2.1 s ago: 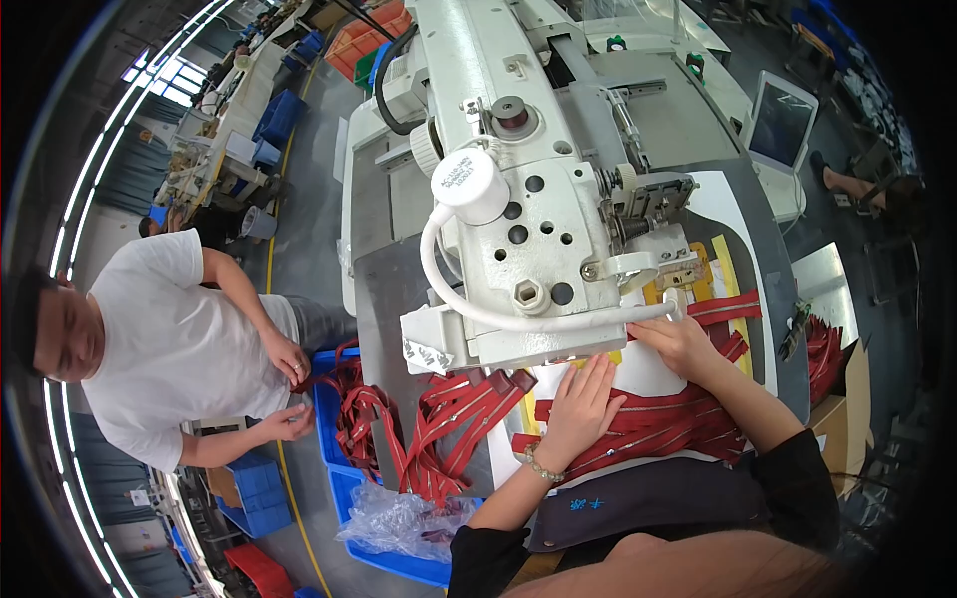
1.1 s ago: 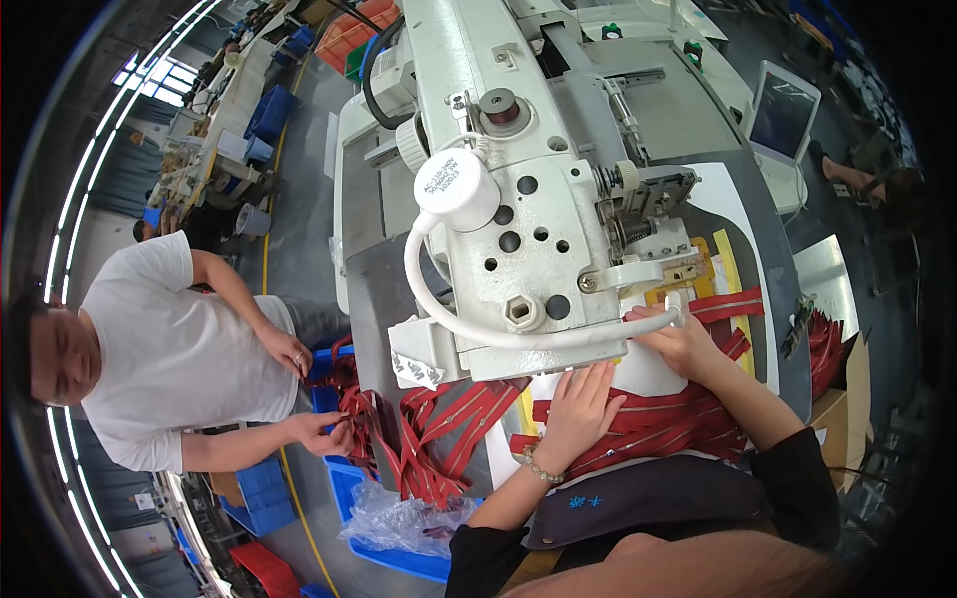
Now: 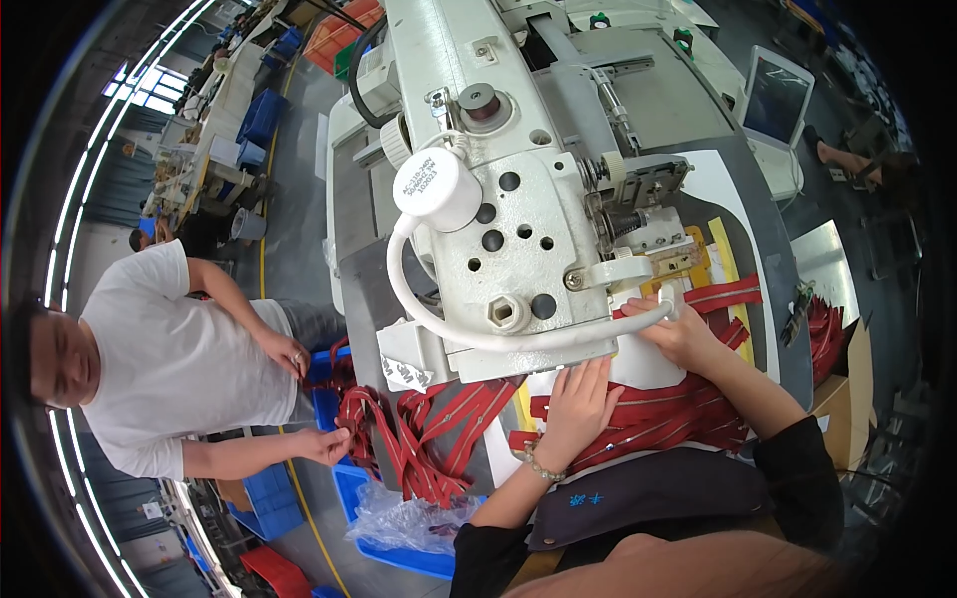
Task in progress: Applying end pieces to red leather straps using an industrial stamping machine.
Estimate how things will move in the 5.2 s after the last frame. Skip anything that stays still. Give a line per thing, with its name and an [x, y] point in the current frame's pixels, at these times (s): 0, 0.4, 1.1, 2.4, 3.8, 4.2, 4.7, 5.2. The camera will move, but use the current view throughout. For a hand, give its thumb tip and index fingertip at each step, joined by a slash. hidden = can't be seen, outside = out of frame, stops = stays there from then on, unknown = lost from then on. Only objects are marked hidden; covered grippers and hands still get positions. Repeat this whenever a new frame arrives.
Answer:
right hand: [649, 333]/[628, 319] [642, 338]/[623, 326] [640, 338]/[624, 327] [638, 345]/[618, 336] [641, 335]/[624, 325] stops

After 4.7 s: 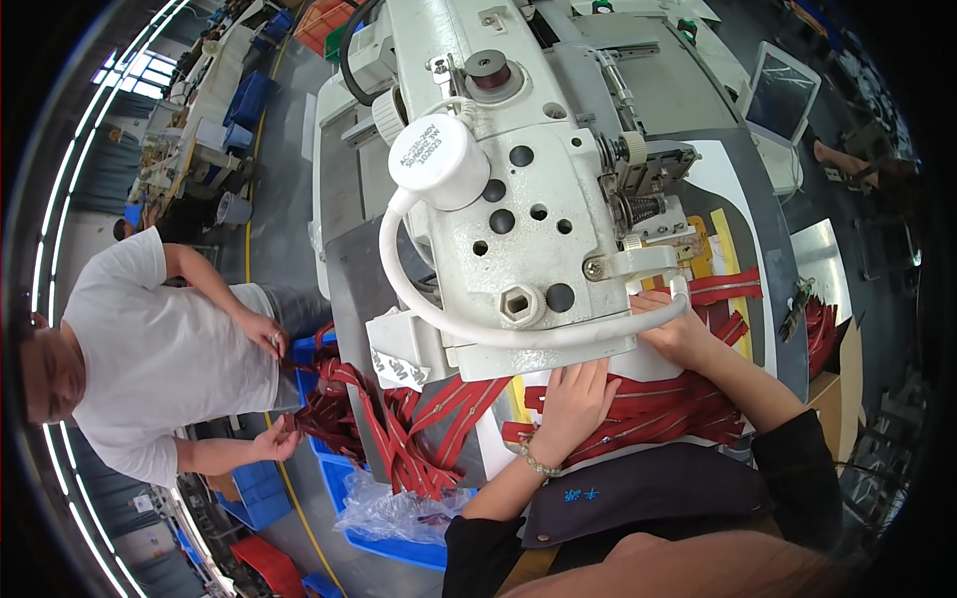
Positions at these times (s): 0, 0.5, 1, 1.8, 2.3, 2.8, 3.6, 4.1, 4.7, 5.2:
left hand: [615, 385]/[604, 345] [616, 384]/[604, 345] [614, 385]/[604, 350] [599, 375]/[593, 351] [564, 360]/[563, 343] [600, 376]/[607, 352] [601, 381]/[610, 353] [604, 380]/[611, 352] [603, 385]/[608, 357] [604, 386]/[604, 355]
right hand: [641, 328]/[623, 316] [642, 329]/[624, 315] [640, 332]/[622, 320] [627, 340]/[614, 335] [625, 341]/[614, 331] [634, 337]/[617, 328] stops

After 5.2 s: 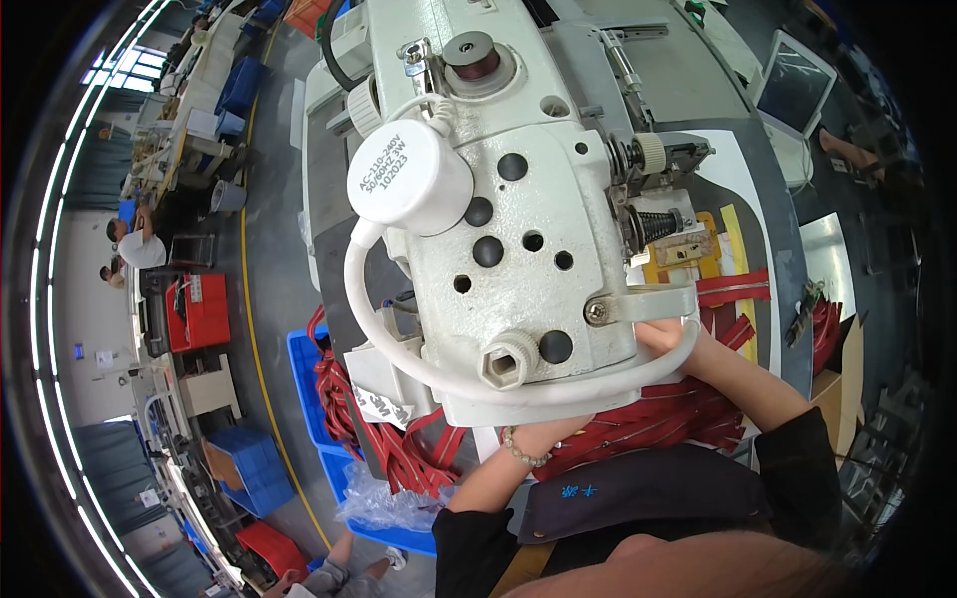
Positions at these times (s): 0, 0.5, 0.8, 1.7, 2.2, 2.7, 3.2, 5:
left hand: [607, 385]/[608, 353] [610, 381]/[614, 350] [595, 374]/[596, 354] [562, 358]/[571, 338] [556, 356]/[566, 338] [557, 352]/[567, 340] [560, 348]/[577, 325] [571, 348]/[574, 321]
right hand: [637, 331]/[622, 319] [637, 341]/[620, 331] [638, 339]/[621, 327] [633, 339]/[623, 328] [631, 338]/[624, 329] [631, 338]/[623, 329] [633, 335]/[624, 329] [614, 352]/[608, 334]

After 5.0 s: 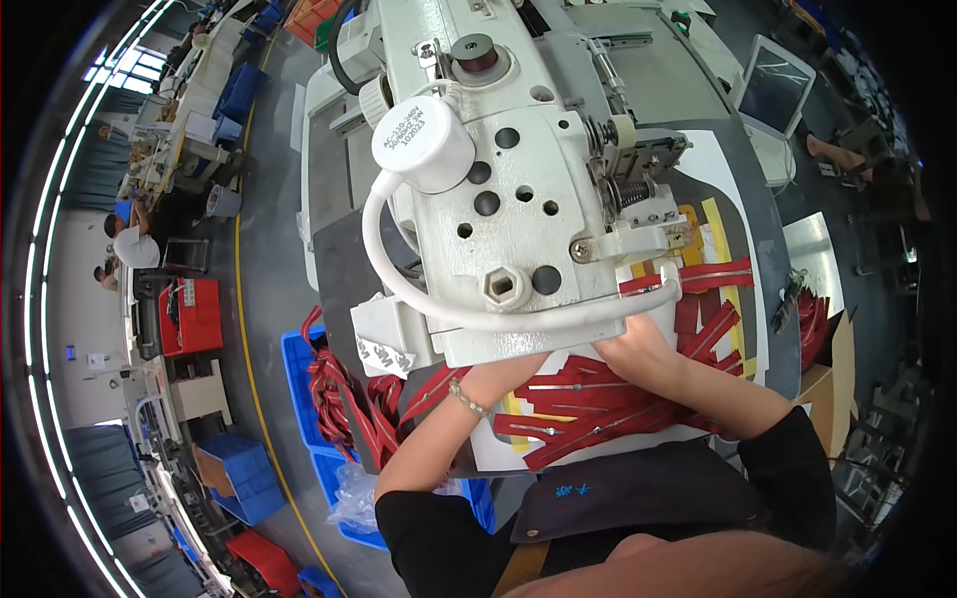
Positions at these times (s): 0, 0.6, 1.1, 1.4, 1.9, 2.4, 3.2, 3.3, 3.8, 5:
left hand: [558, 341]/[560, 315] [561, 343]/[556, 314] [560, 344]/[557, 316] [559, 342]/[559, 315] [556, 339]/[560, 315] [554, 339]/[556, 313] [542, 332]/[534, 317] [528, 330]/[519, 312] [521, 305]/[512, 278] [570, 349]/[541, 310]
right hand: [600, 341]/[593, 324] [598, 335]/[584, 312] [597, 337]/[587, 316] [598, 337]/[591, 321] [598, 339]/[588, 316] [594, 336]/[581, 311] [610, 328]/[593, 313] [607, 326]/[589, 311] [610, 317]/[591, 300] [606, 331]/[604, 318]

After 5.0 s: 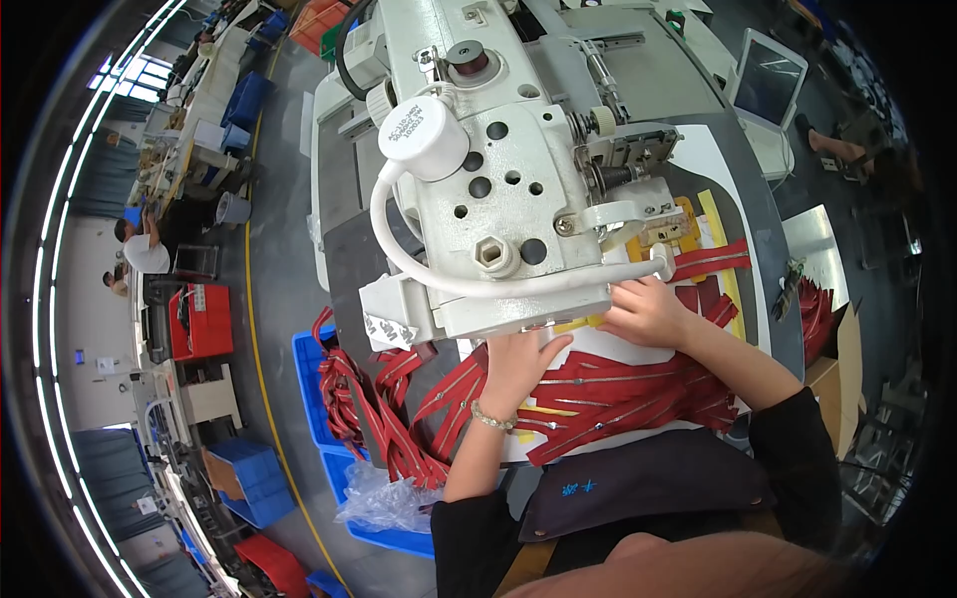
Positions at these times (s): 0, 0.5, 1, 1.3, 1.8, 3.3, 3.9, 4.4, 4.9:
red zipper strap: [706, 262] [706, 262] [704, 260] [702, 259] [699, 258] [603, 384] [602, 379] [600, 370] [604, 370]
left hand: [574, 341]/[546, 303] [581, 338]/[551, 310] [582, 337]/[545, 319] [580, 331]/[549, 331] [556, 321]/[548, 316] [570, 360]/[580, 368] [587, 359]/[566, 379] [585, 349]/[569, 371] [578, 340]/[577, 366]
right hand: [609, 323]/[606, 310] [600, 256]/[603, 216] [613, 279]/[619, 263] [604, 297]/[614, 280] [590, 297]/[593, 285] [608, 371]/[618, 390] [604, 368]/[616, 385] [607, 366]/[612, 387] [608, 350]/[602, 374]

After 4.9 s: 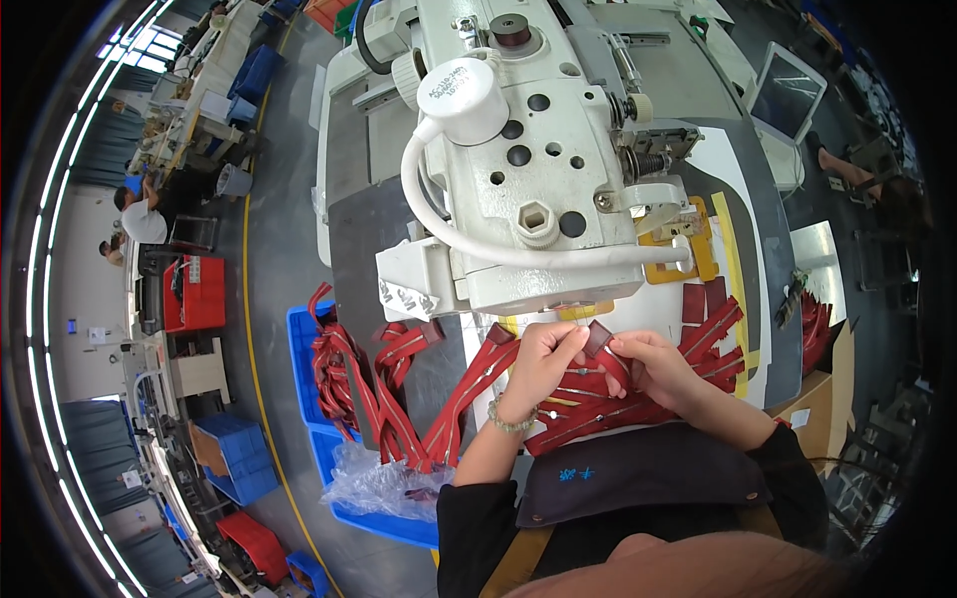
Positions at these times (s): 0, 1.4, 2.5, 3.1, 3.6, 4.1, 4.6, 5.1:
red zipper strap: [610, 360] [607, 363] [511, 437] [459, 440] hidden hidden hidden hidden
dark red leather end piece: [715, 295] [715, 295] [715, 295] [715, 295] [715, 295] [715, 295] [711, 292] [729, 280]
left hand: [585, 329]/[581, 355] [577, 344]/[578, 339] [482, 376]/[431, 325] [453, 386]/[396, 343] [508, 561]/[496, 557] outside/[408, 593] [417, 589]/[419, 567] [594, 407]/[590, 404]
right hand: [613, 341]/[606, 365] [601, 345]/[599, 375] [531, 427]/[505, 393] [604, 401]/[578, 395] [677, 319]/[681, 306] [713, 311]/[734, 284] [707, 307]/[727, 288] [727, 288]/[730, 274]

